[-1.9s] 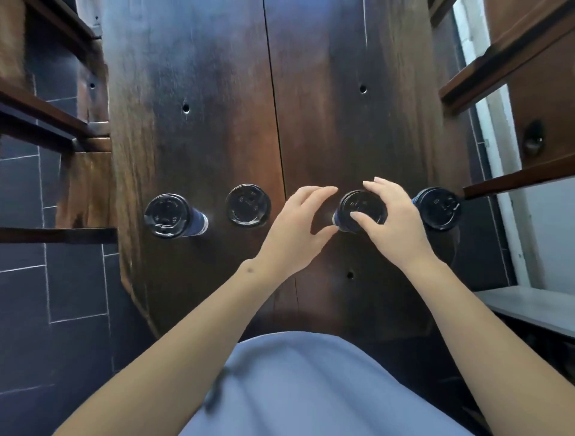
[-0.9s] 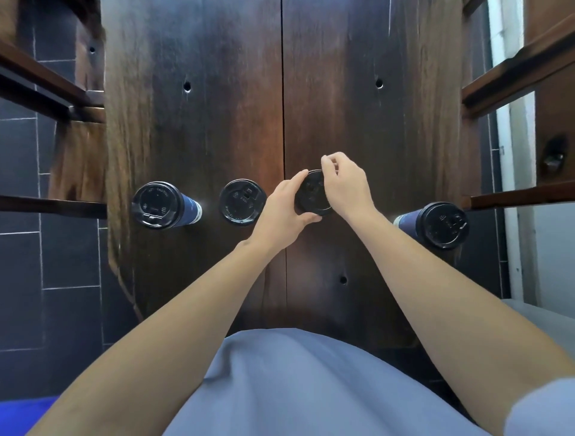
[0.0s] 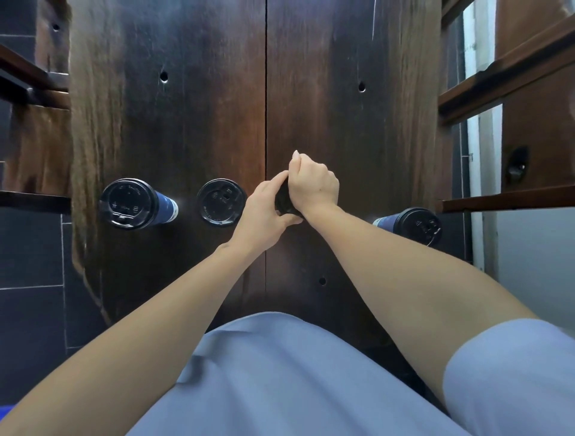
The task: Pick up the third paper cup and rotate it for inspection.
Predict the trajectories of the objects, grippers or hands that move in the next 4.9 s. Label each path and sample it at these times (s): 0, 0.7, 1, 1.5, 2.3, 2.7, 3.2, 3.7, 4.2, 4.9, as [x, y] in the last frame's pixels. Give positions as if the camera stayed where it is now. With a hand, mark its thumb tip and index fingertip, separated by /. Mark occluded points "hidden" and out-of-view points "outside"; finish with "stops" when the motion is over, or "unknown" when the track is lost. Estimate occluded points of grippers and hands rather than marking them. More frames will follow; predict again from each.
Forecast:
blue paper cup with black lid: [287, 196] [299, 196] [299, 211] [310, 309] [353, 343] [403, 337] [401, 344] [406, 353] [411, 357] [422, 352]
left hand: [300, 217]/[289, 174] [302, 222]/[293, 176] [300, 226]/[293, 180] [294, 328]/[304, 235] [273, 360]/[259, 263] [329, 373]/[299, 250] [314, 365]/[296, 257] [315, 382]/[307, 265] [314, 388]/[307, 280] [326, 389]/[321, 262]
right hand: [299, 155]/[297, 179] [309, 220]/[308, 175] [314, 219]/[313, 178] [305, 271]/[299, 226] [418, 363]/[431, 279] [466, 361]/[487, 267] [474, 374]/[495, 279] [465, 377]/[499, 293] [474, 378]/[499, 282] [480, 369]/[515, 288]

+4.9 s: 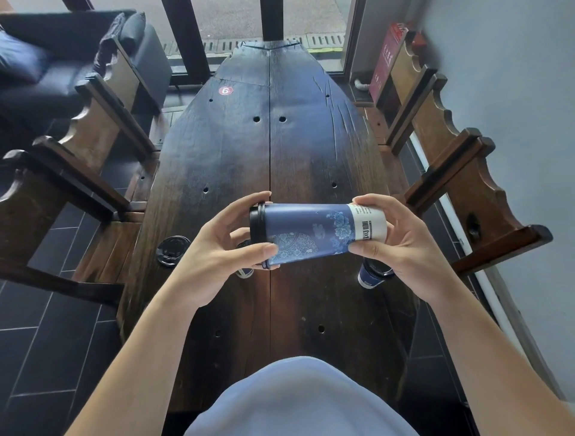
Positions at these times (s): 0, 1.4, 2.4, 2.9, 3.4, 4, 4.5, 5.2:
blue paper cup with black lid: [316, 231] [314, 232] [312, 228] [310, 230] [310, 228] [303, 235] [303, 234] [305, 242]
left hand: [273, 251]/[268, 197] [276, 259]/[271, 207] [270, 257]/[267, 200] [266, 255]/[263, 199] [285, 202]/[272, 165] [296, 202]/[288, 183] [302, 208]/[292, 185] [308, 226]/[296, 201]
right hand: [354, 247]/[356, 204] [350, 254]/[350, 205] [350, 251]/[352, 203] [348, 247]/[347, 208] [309, 286]/[312, 241] [336, 214]/[323, 203] [320, 197]/[314, 180] [317, 218]/[315, 202]

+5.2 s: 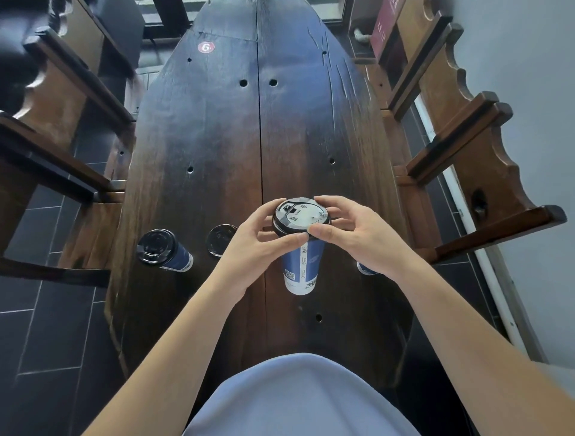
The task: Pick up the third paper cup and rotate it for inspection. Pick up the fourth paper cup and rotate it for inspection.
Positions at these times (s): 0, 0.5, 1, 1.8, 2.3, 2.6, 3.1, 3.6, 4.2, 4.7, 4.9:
blue paper cup with black lid: [301, 245] [305, 252] [294, 232] [287, 236] [281, 236] stops
blue paper cup with black lid: [367, 265] [367, 265] [367, 265] [367, 265] [367, 265] [378, 254] [375, 255] [339, 240] [330, 238] stops
left hand: [304, 233]/[290, 198] [303, 229]/[291, 215] [298, 244]/[285, 218] [289, 252]/[274, 225] [307, 248]/[302, 222] [365, 271]/[362, 237] [380, 270]/[370, 232] [348, 255]/[334, 221] [343, 246]/[330, 216] stops
right hand: [315, 224]/[313, 197] [307, 224]/[310, 211] [301, 242]/[303, 213] [294, 251]/[294, 219] [319, 254]/[326, 227] [383, 266]/[396, 237] [382, 272]/[379, 231] [348, 256]/[342, 218] [335, 201]/[335, 217] [343, 203]/[342, 221] [340, 203]/[340, 222]

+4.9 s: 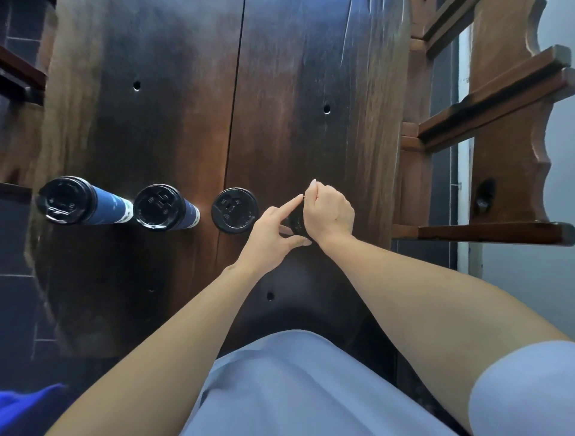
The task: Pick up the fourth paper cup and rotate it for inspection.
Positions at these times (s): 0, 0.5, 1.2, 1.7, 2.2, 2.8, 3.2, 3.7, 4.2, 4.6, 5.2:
blue paper cup with black lid: [301, 217] [308, 215] [314, 217] [329, 239] [336, 276] [335, 327] [330, 328] [333, 321] [337, 310] [348, 316] [350, 319]
left hand: [306, 240]/[300, 195] [306, 240]/[298, 193] [304, 233]/[332, 196] [314, 262]/[309, 215] [269, 320]/[270, 241] [241, 433]/[243, 291] outside/[234, 290] [227, 425]/[237, 261] [239, 381]/[246, 273] [269, 421]/[267, 292] [266, 431]/[264, 280]
right hand: [318, 181]/[313, 204] [318, 194]/[313, 190] [315, 236]/[329, 199] [344, 263]/[355, 221] [383, 334]/[397, 267] outside/[454, 340] outside/[488, 366] [427, 423]/[468, 351] [408, 410]/[467, 353] [421, 415]/[478, 346] [434, 425]/[481, 349]

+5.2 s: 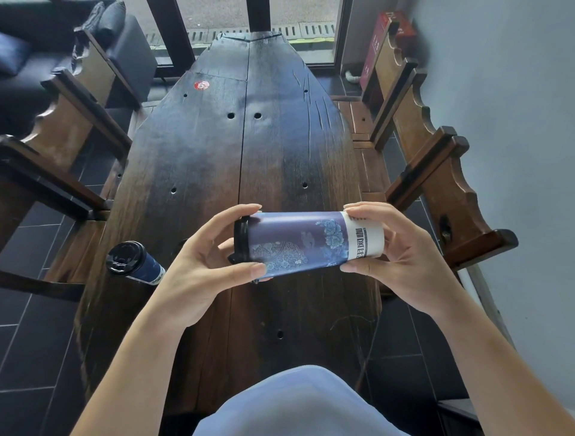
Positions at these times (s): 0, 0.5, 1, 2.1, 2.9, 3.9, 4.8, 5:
left hand: [260, 267]/[255, 211] [257, 274]/[253, 206] [261, 277]/[256, 212] [252, 264]/[246, 205] [251, 267]/[243, 202] [250, 254]/[248, 191] [289, 226]/[286, 189] [297, 247]/[287, 202]
right hand: [349, 265]/[350, 212] [348, 265]/[348, 211] [345, 265]/[347, 211] [344, 269]/[346, 210] [339, 268]/[340, 222] [344, 259]/[336, 227] [315, 215]/[309, 182] [309, 237]/[306, 199]

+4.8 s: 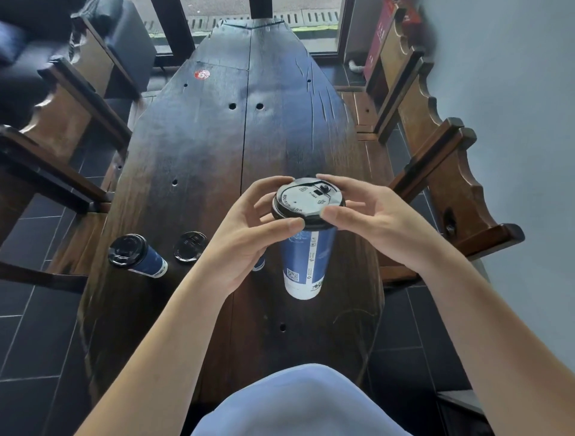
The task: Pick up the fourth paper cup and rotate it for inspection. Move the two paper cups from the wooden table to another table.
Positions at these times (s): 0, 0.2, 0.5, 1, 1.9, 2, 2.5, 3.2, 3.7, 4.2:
blue paper cup with black lid: [307, 238] [306, 235] [301, 241] [299, 243] stops
left hand: [295, 220]/[292, 182] [303, 241]/[291, 195] [299, 257]/[289, 219] [298, 258]/[288, 228] [295, 255]/[281, 223] [294, 252]/[279, 222] [273, 287]/[267, 260] [89, 370]/[88, 331] [90, 336]/[88, 299] [119, 287]/[111, 253]
right hand: [323, 210]/[315, 175] [315, 231]/[312, 193] [308, 249]/[306, 214] [305, 253]/[303, 222] [298, 252]/[306, 220] [299, 247]/[309, 215] [293, 279]/[298, 256] [157, 353]/[171, 321] [170, 315]/[181, 287] [193, 278]/[199, 249]

